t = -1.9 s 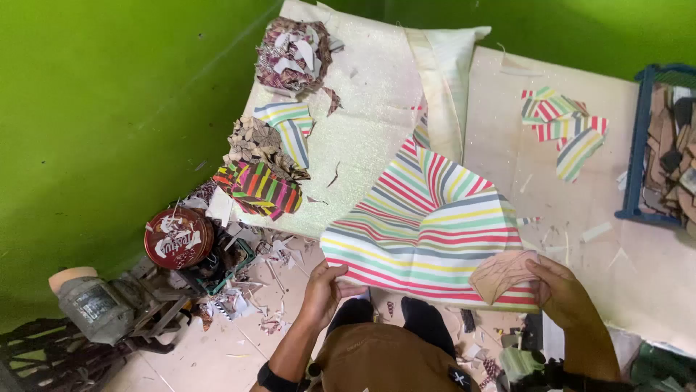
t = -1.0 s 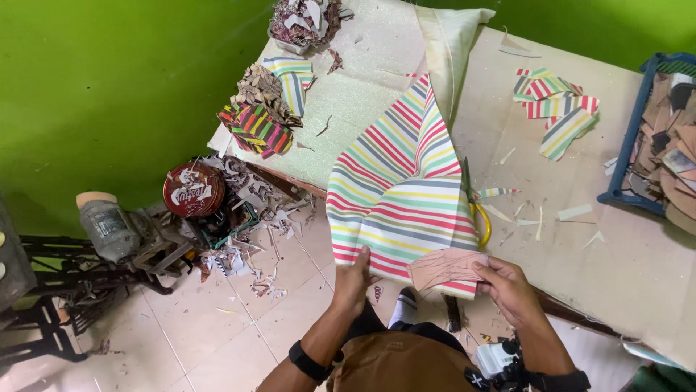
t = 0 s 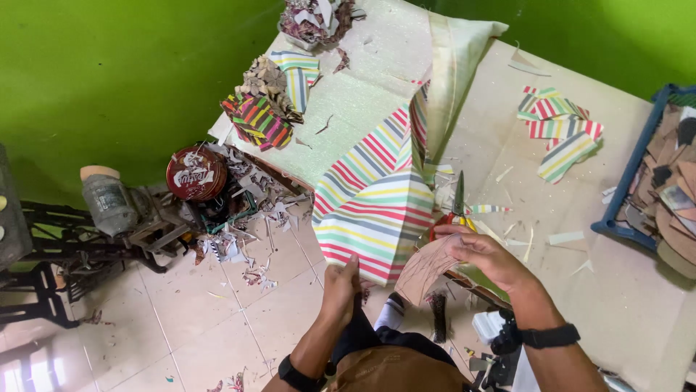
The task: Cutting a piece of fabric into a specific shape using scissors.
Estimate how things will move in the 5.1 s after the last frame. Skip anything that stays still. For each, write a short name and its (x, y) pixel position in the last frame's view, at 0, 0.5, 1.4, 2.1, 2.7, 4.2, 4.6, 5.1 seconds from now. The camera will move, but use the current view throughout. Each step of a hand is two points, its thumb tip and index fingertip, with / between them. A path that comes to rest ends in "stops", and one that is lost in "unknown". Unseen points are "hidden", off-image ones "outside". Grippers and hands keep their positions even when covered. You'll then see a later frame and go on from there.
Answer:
large multicolored striped fabric: (376, 201) (356, 181) (364, 169) (377, 185) (380, 191) (390, 194) stops
curved pinkish-brown pattern template: (427, 267) (381, 232) (362, 228) (380, 244) (392, 247) (402, 256) stops
left hand: (353, 254)/(366, 263) (312, 234)/(326, 235) (326, 228)/(335, 221) (343, 246)/(351, 239) (372, 261)/(365, 246) (410, 283)/(396, 259) (399, 279)/(386, 263) (381, 262)/(378, 252)
right hand: (452, 245)/(438, 240) (406, 214)/(397, 213) (383, 205)/(378, 207) (398, 223)/(406, 228) (407, 229)/(413, 223) (419, 234)/(418, 229) (424, 234)/(426, 217) (418, 238)/(413, 235)

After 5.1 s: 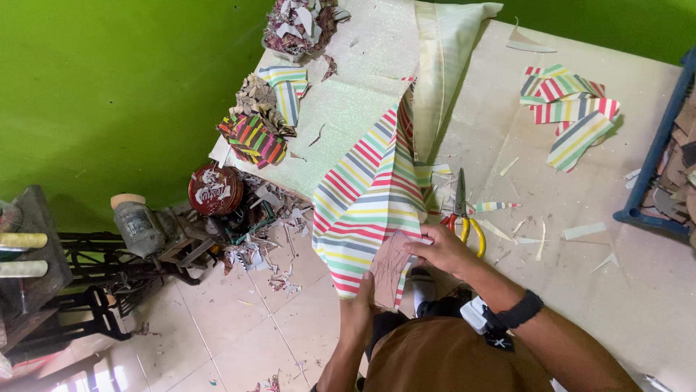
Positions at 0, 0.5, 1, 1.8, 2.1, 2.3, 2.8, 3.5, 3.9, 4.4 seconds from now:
left hand: (367, 275)/(366, 264) (362, 270)/(379, 266) (366, 271)/(382, 269) (369, 273)/(374, 265) (370, 273)/(378, 270) (384, 279)/(386, 272) (375, 279)/(382, 272) (383, 278)/(382, 263) (388, 275)/(377, 258) (389, 285)/(378, 263)

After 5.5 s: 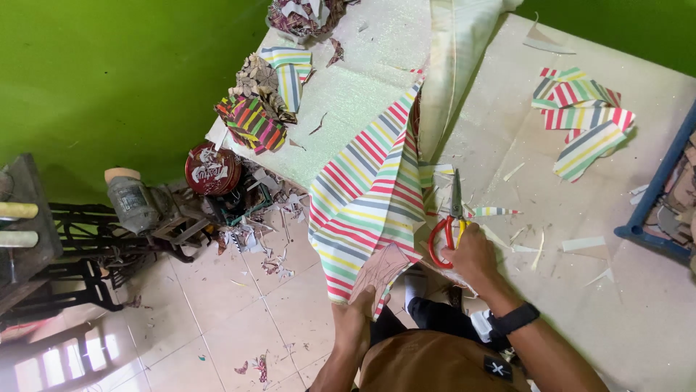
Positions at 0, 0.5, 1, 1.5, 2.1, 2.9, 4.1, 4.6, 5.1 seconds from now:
scissors with red and yellow handles: (454, 220) (480, 281) (451, 302) (438, 286) (432, 285) (436, 292) (432, 289) stops
right hand: (444, 248)/(469, 232) (491, 301)/(479, 290) (480, 332)/(446, 309) (462, 318)/(433, 297) (463, 317)/(431, 300) (449, 322)/(438, 312) (439, 307)/(431, 308) (436, 311)/(433, 307) (437, 304)/(434, 304)

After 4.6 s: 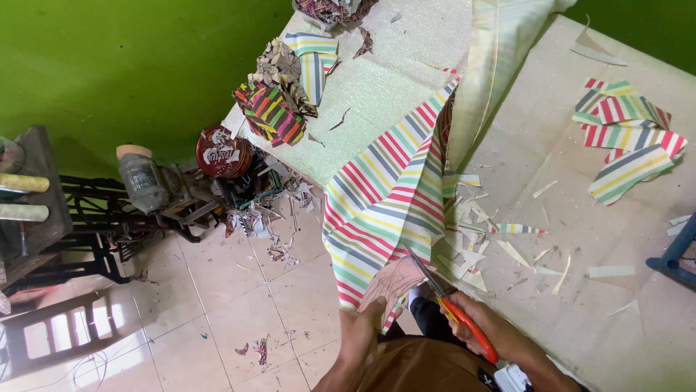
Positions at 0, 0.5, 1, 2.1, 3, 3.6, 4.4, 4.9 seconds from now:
large multicolored striped fabric: (388, 203) (392, 201) (382, 199) (367, 198) (382, 205) (375, 25) (312, 130) (307, 139)
curved pinkish-brown pattern template: (391, 284) (394, 283) (391, 278) (388, 271) (427, 261) (404, 149) (309, 193) (322, 239)
scissors with red and yellow handles: (446, 301) (446, 298) (464, 302) (420, 221) (472, 188) outside (366, 149) (374, 193)
left hand: (382, 298)/(379, 278) (383, 300)/(381, 280) (378, 294)/(373, 275) (371, 287)/(367, 266) (384, 255)/(382, 229) (418, 71)/(446, 53) (321, 179)/(328, 160) (285, 274)/(307, 235)
right hand: (449, 325)/(445, 319) (450, 318)/(446, 316) (498, 337)/(469, 316) (410, 254)/(417, 235) (455, 231)/(460, 207) (483, 103)/(506, 50) (340, 181)/(353, 165) (357, 223)/(368, 207)

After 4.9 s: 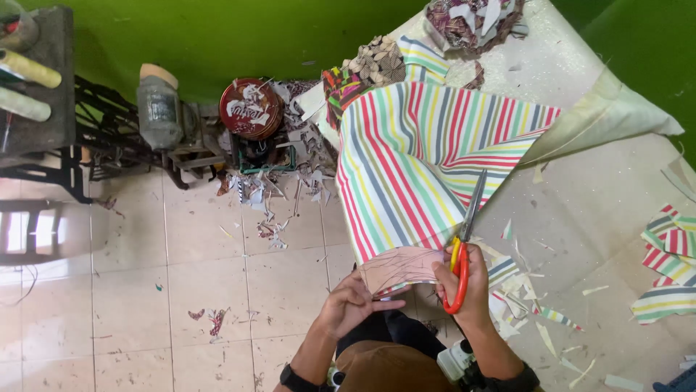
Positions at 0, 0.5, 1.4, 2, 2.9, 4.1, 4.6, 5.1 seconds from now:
large multicolored striped fabric: (424, 163) (425, 176) (429, 176) (430, 177) (439, 168) stops
curved pinkish-brown pattern template: (400, 269) (413, 283) (416, 287) (417, 288) (417, 279) stops
scissors with red and yellow handles: (463, 242) (470, 253) (467, 256) (463, 260) (522, 307) (487, 277) stops
left hand: (364, 297)/(390, 260) (368, 274)/(391, 272) (373, 282)/(389, 276) (403, 283)/(408, 271) (403, 284)/(402, 266) (397, 278)/(398, 263) stops
right hand: (435, 264)/(449, 252) (445, 279)/(459, 263) (446, 281)/(459, 264) (447, 283)/(460, 265) (539, 340)/(518, 317) (506, 305)/(493, 293) (524, 285)/(485, 294) (524, 287)/(488, 295)

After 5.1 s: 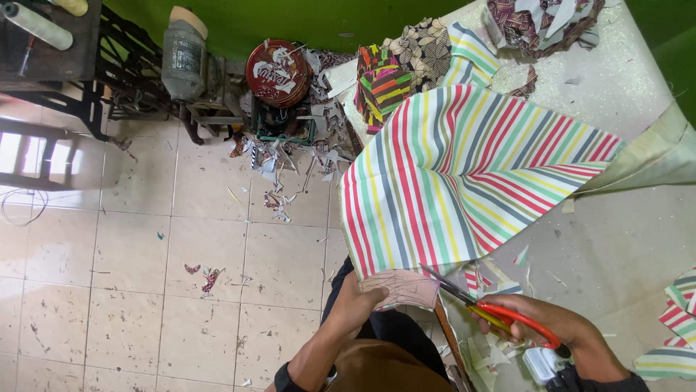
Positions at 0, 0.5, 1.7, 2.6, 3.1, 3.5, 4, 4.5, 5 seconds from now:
large multicolored striped fabric: (451, 174) (452, 174) (451, 174) (443, 177) (446, 175) (446, 173) (444, 176) (432, 181) (427, 179)
scissors with red and yellow handles: (478, 305) (483, 302) (474, 292) (458, 284) (452, 282) (456, 283) (450, 286) (440, 281) (437, 280)
left hand: (385, 289)/(387, 271) (385, 291)/(387, 273) (382, 293)/(383, 270) (385, 297)/(384, 266) (387, 297)/(384, 266) (389, 296)/(389, 275) (386, 299)/(383, 279) (382, 298)/(385, 285) (382, 299)/(386, 289)
right hand: (517, 328)/(477, 323) (513, 321)/(491, 320) (482, 305)/(479, 309) (480, 313)/(474, 298) (476, 313)/(463, 295) (483, 315)/(466, 297) (479, 314)/(465, 298) (466, 309)/(451, 290) (464, 308)/(452, 290)

